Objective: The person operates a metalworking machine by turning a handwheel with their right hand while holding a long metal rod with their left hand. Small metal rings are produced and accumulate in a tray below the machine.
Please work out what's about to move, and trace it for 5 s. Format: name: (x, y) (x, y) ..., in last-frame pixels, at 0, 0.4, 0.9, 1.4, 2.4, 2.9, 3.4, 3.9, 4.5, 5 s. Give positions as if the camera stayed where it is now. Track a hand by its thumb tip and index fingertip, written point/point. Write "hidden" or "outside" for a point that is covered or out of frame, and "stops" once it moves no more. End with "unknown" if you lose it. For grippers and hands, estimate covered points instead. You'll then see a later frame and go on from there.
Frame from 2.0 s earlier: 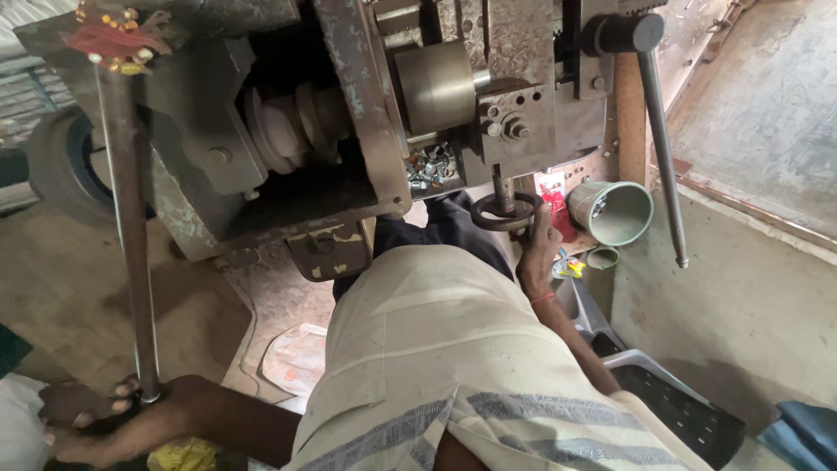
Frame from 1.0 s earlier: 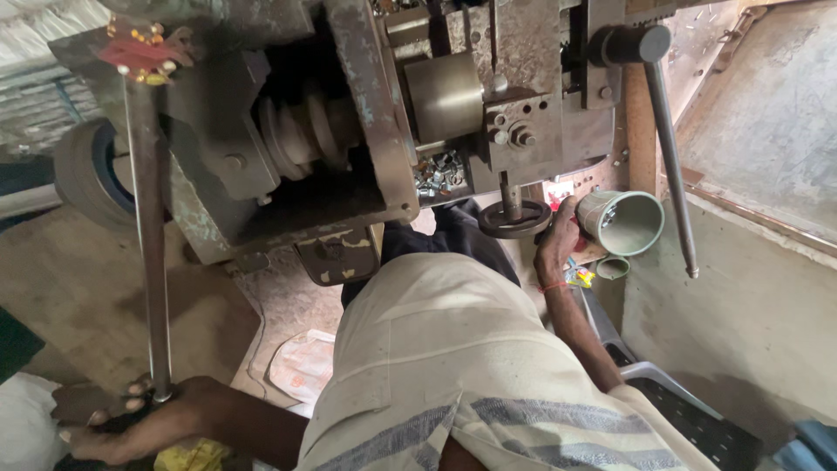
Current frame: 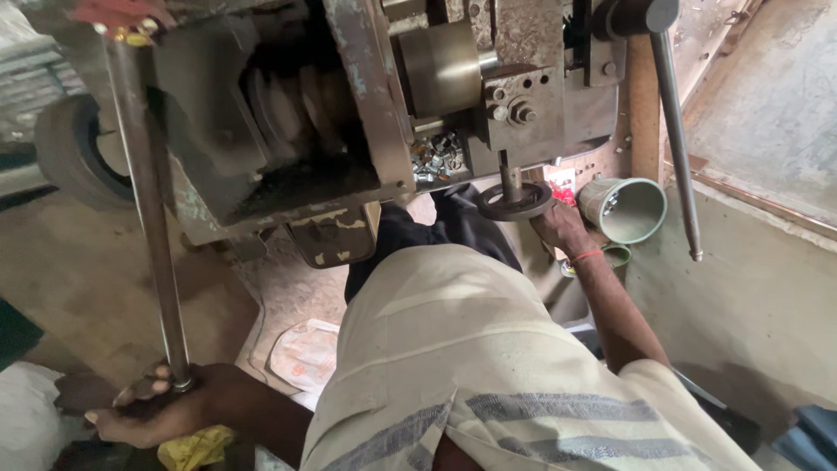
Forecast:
long steel lever rod: (153, 215) (143, 210) (142, 215) (145, 215) (176, 220) (130, 241) (148, 213) stops
left hand: (105, 420)/(123, 388) (63, 425)/(92, 391) (110, 392)/(62, 408) (77, 431)/(88, 388) (101, 403)/(114, 380) (107, 431)/(67, 450) (135, 398)/(78, 418) (128, 397)/(78, 412) (118, 399)/(70, 412) (82, 429)/(102, 396)
right hand: (530, 208)/(534, 193) (499, 225)/(489, 222) (532, 204)/(517, 209) (573, 185)/(546, 214) (507, 203)/(501, 194) (516, 206)/(507, 199) (569, 191)/(536, 203) (561, 200)/(540, 218) (499, 239)/(487, 230) (509, 231)/(494, 219)

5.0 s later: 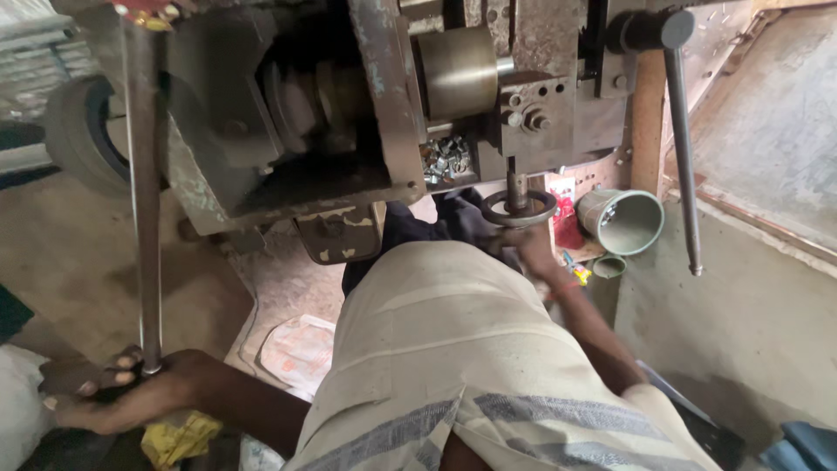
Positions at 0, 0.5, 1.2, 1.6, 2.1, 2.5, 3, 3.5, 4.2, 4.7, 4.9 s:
left hand: (66, 415)/(88, 382) (57, 415)/(84, 384) (63, 416)/(86, 381) (59, 402)/(95, 378) (83, 408)/(60, 392) (54, 413)/(88, 385) (51, 408)/(84, 381) (58, 416)/(83, 380) (74, 417)/(78, 381) (61, 409)/(79, 389) (55, 412)/(74, 383)
right hand: (507, 236)/(493, 223) (547, 207)/(522, 214) (571, 197)/(534, 215) (529, 209)/(522, 208) (518, 217)/(507, 208) (531, 211)/(525, 200) (573, 198)/(535, 201) (553, 204)/(528, 224) (507, 215)/(487, 210) (534, 220)/(526, 208) (480, 229)/(478, 224)

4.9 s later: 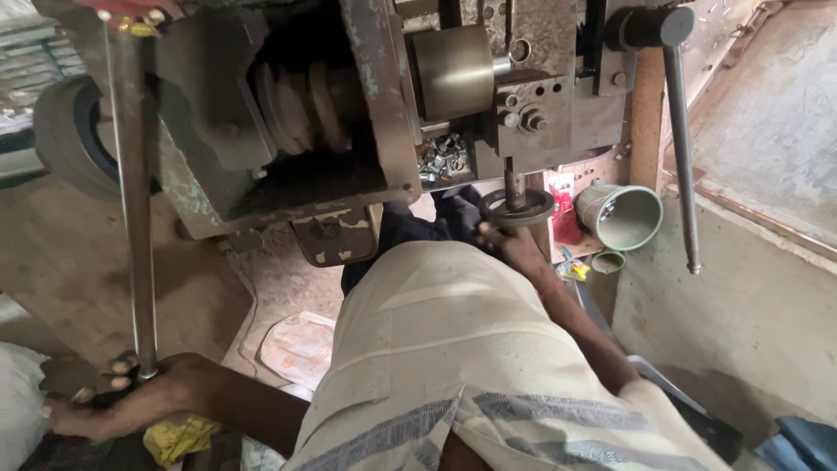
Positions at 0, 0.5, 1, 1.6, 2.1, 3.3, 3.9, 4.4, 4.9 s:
left hand: (63, 415)/(81, 387) (62, 415)/(96, 385) (116, 372)/(63, 407) (73, 416)/(71, 387) (101, 389)/(66, 393) (71, 422)/(99, 387) (79, 399)/(67, 392) (120, 363)/(76, 399) (60, 402)/(96, 375)
right hand: (484, 226)/(481, 220) (576, 189)/(549, 208) (581, 186)/(547, 204) (542, 224)/(530, 225) (491, 214)/(485, 206) (580, 186)/(547, 207) (546, 218)/(536, 218) (504, 205)/(500, 200) (487, 227)/(489, 216)

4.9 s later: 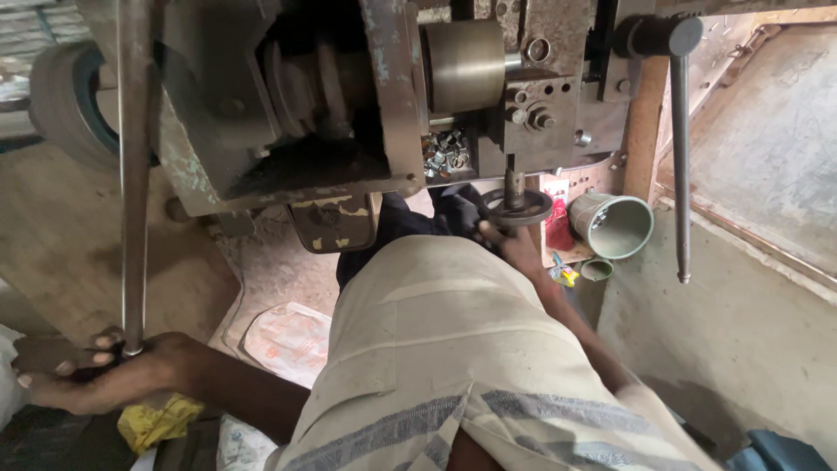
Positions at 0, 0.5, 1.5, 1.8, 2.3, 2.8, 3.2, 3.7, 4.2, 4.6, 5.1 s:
long steel lever rod: (135, 173) (137, 169) (155, 188) (169, 192) (166, 198) (158, 228) (171, 225) (170, 234) (153, 195) (134, 176) (129, 166)
left hand: (35, 385)/(74, 358) (50, 385)/(62, 351) (131, 366)/(59, 404) (129, 383)/(146, 372) (113, 377)/(135, 364) (148, 392)/(119, 416) (166, 379)/(134, 404) (202, 349)/(103, 443) (145, 370)/(89, 401) (77, 415)/(109, 371) (112, 377)/(64, 375)
right hand: (485, 226)/(486, 216) (572, 192)/(537, 199) (512, 200)/(514, 193) (483, 195)/(498, 179) (494, 189)/(516, 164) (499, 189)/(518, 167) (493, 190)/(512, 170) (490, 190)/(506, 178) (486, 191)/(493, 178) (479, 194)/(489, 185) (481, 195)/(475, 181)

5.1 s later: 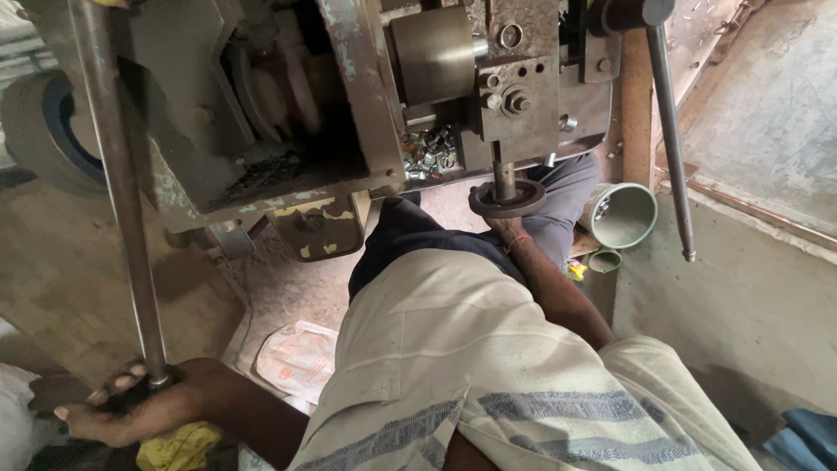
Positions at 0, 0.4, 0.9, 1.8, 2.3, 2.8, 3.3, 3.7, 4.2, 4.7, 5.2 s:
long steel lever rod: (124, 196) (122, 199) (101, 204) (100, 206) (101, 205) (99, 207) (103, 206) (104, 207) (108, 205) stops
left hand: (119, 397)/(75, 400) (109, 399)/(70, 407) (22, 417)/(64, 403) (24, 416)/(63, 399) (29, 425)/(45, 391) (27, 434)/(54, 403) (54, 426)/(39, 403) (28, 427)/(71, 400) (30, 413)/(72, 398) (36, 429)/(72, 397) (52, 423)/(54, 391)
right hand: (475, 196)/(468, 182) (471, 194)/(465, 181) (503, 227)/(495, 237) (571, 190)/(544, 212) (551, 190)/(529, 221) (516, 233)/(505, 237) (496, 210)/(491, 196) (491, 210)/(486, 201) (562, 183)/(527, 208) (498, 215)/(495, 230) (479, 232)/(475, 234)

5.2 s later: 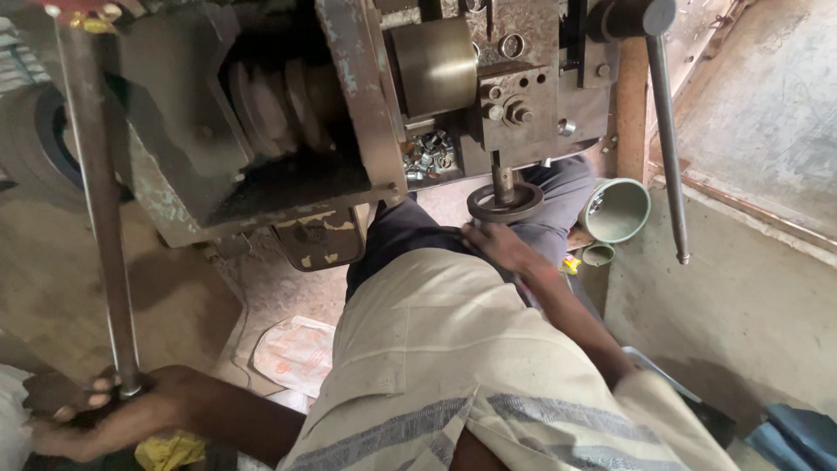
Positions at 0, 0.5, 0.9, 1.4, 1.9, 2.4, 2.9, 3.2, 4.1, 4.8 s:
long steel lever rod: (105, 212) (114, 221) (111, 215) (113, 215) (117, 216) (124, 210) (112, 217) (111, 215) (109, 214) (126, 211)
left hand: (50, 437)/(51, 403) (58, 432)/(39, 412) (31, 443)/(81, 412) (49, 447)/(76, 405) (56, 452)/(58, 405) (112, 392)/(56, 425) (101, 398)/(51, 436) (89, 403)/(40, 427) (97, 390)/(45, 433) (68, 434)/(66, 407)
right hand: (477, 235)/(472, 236) (490, 236)/(479, 231) (496, 218)/(488, 226) (565, 185)/(533, 212) (490, 220)/(484, 211) (507, 213)/(500, 201) (511, 206)/(502, 209) (534, 204)/(508, 217) (490, 220)/(488, 236) (513, 213)/(499, 205)

